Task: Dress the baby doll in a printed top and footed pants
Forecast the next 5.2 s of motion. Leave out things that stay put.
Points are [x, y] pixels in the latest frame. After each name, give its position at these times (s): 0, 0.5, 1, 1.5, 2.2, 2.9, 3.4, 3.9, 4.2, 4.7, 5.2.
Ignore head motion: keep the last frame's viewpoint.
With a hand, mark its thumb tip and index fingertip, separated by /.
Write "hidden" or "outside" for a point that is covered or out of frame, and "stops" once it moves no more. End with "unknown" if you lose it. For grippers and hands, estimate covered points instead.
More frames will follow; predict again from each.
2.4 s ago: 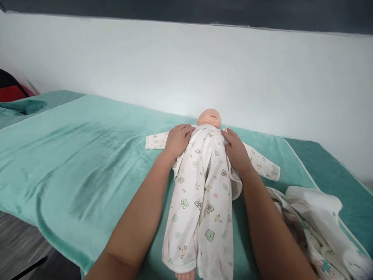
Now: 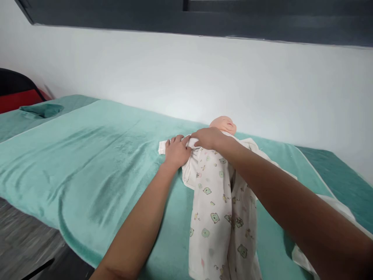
baby doll: [220, 159] [238, 162] [225, 163] [220, 157] [215, 154] [204, 148] [211, 153] [216, 161] stops
cream top with green animal print: [189, 167] [198, 167] [192, 168] [251, 172] [254, 177] [247, 174] [252, 176] [252, 171] stops
cream pants with green animal print: [223, 214] [223, 214] [223, 214] [223, 214] [223, 214] [223, 214] [223, 214] [220, 217] [220, 219] [218, 224] [216, 228]
left hand: [187, 146]/[190, 136] [184, 148]/[183, 140] [187, 146]/[189, 138] [181, 146]/[185, 136] [249, 156]/[250, 153] [237, 142]/[240, 136] [242, 147]/[241, 144] [224, 144]/[217, 143] [223, 146]/[214, 154] [204, 182]/[197, 171] [204, 195]/[195, 181]
right hand: [195, 144]/[193, 141] [213, 137]/[212, 136] [200, 142]/[197, 140] [258, 158]/[252, 148] [265, 158]/[258, 155] [273, 161]/[276, 154] [265, 151]/[262, 148] unknown

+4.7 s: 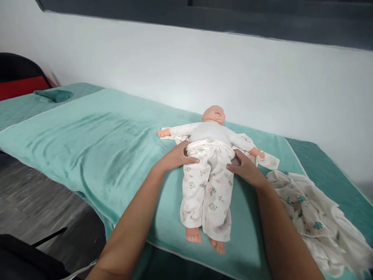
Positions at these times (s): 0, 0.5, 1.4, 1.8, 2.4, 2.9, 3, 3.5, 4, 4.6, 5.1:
cream pants with green animal print: [207, 187] [206, 188] [205, 187] [205, 193] [207, 190] [206, 193] [205, 196] [204, 239] outside hidden outside
left hand: [199, 157]/[194, 150] [198, 166]/[192, 158] [194, 168]/[183, 171] [195, 237]/[198, 176] [198, 225]/[203, 178] [201, 213]/[204, 192] [198, 211]/[202, 196] [197, 260]/[201, 229] outside unknown
right hand: [224, 161]/[229, 159] [218, 172]/[224, 170] [227, 174]/[228, 177] [212, 244]/[220, 182] [206, 221]/[216, 187] [210, 216]/[222, 203] [213, 213]/[222, 204] [212, 248]/[213, 241] unknown

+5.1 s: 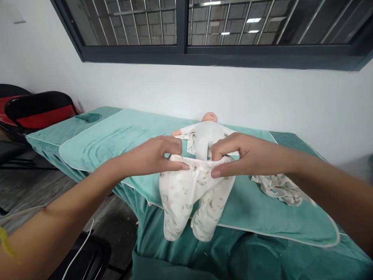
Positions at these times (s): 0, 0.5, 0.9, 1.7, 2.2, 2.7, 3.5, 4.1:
baby doll: [207, 134] [207, 134] [207, 134] [211, 135] [190, 120] [165, 119] [165, 124] [165, 124]
cream top with green animal print: [190, 142] [190, 142] [190, 142] [190, 142] [190, 142] [190, 142] [204, 145] [189, 146]
cream pants with green animal print: [194, 191] [199, 162] [198, 156] [184, 159] [184, 159] [184, 159] [209, 153] [187, 156]
left hand: [188, 169]/[171, 166] [182, 118]/[179, 123] [201, 162]/[201, 158] [211, 138]/[207, 137] [185, 114]/[187, 119] [158, 121]/[157, 124] [198, 150]/[202, 152] [190, 167]/[184, 146]
right hand: [214, 175]/[223, 175] [222, 131]/[225, 141] [210, 127]/[207, 132] [217, 123]/[224, 120] [194, 107]/[197, 109] unknown

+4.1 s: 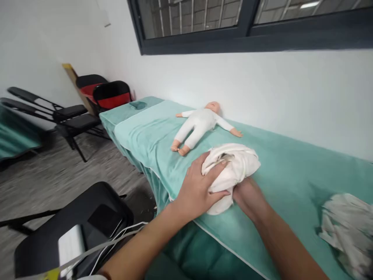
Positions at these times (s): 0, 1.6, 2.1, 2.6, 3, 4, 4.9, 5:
cream top with green animal print: [233, 167] [104, 223] [104, 223] [104, 223] hidden hidden hidden hidden
cream pants with green animal print: [226, 177] [103, 227] [103, 227] [103, 227] hidden hidden hidden hidden
white pants with teal print: [344, 237] [344, 237] [344, 237] [344, 237] outside [331, 218] [279, 202] [337, 211]
left hand: [224, 187]/[223, 160] [127, 231]/[138, 218] unknown

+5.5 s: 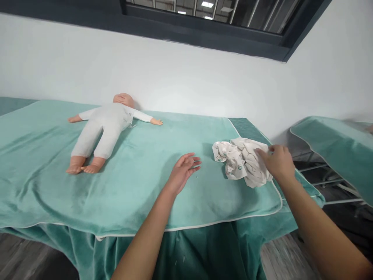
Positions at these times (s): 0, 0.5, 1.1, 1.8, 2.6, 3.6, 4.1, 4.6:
white top with teal-print sleeves: [255, 161] [272, 148] [158, 173] [162, 202] [145, 202] [147, 161] [134, 148] [181, 175]
white pants with teal print: [228, 158] [228, 158] [228, 158] [233, 167] [243, 172] stops
left hand: [196, 160]/[197, 155] [198, 178]/[200, 177] [148, 183]/[138, 168] [158, 167]/[159, 167] [127, 159]/[131, 161] [122, 140]/[118, 137] [143, 19]/[154, 28] [174, 155]/[178, 149]
right hand: [256, 150]/[265, 151] [305, 100]/[300, 98] [179, 120]/[181, 131] [232, 165]/[228, 154] [239, 172]/[236, 155] [186, 104]/[186, 108] [161, 154]/[164, 156] [170, 212]/[171, 218]

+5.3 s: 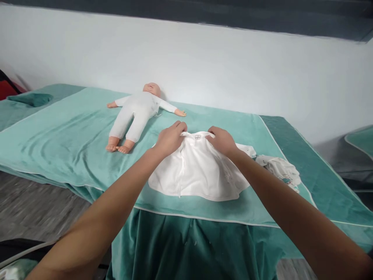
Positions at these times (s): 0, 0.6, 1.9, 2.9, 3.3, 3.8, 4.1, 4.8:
white top with teal-print sleeves: [197, 166] [199, 165] [198, 162] [200, 141] [198, 160] [197, 154] [197, 150] [198, 150]
white pants with teal print: [281, 171] [281, 171] [285, 190] [289, 186] stops
left hand: [182, 136]/[185, 134] [196, 134]/[183, 141] [178, 130]/[175, 130] [146, 112]/[148, 106] [181, 140]/[185, 135] [187, 137]/[181, 127] [187, 133]/[180, 127] [189, 129]/[182, 126]
right hand: [208, 135]/[209, 135] [221, 128]/[224, 130] [269, 167]/[268, 163] [258, 119]/[252, 117] [209, 144]/[206, 136] [204, 140]/[210, 129] [205, 136]/[210, 126] [206, 134]/[212, 128]

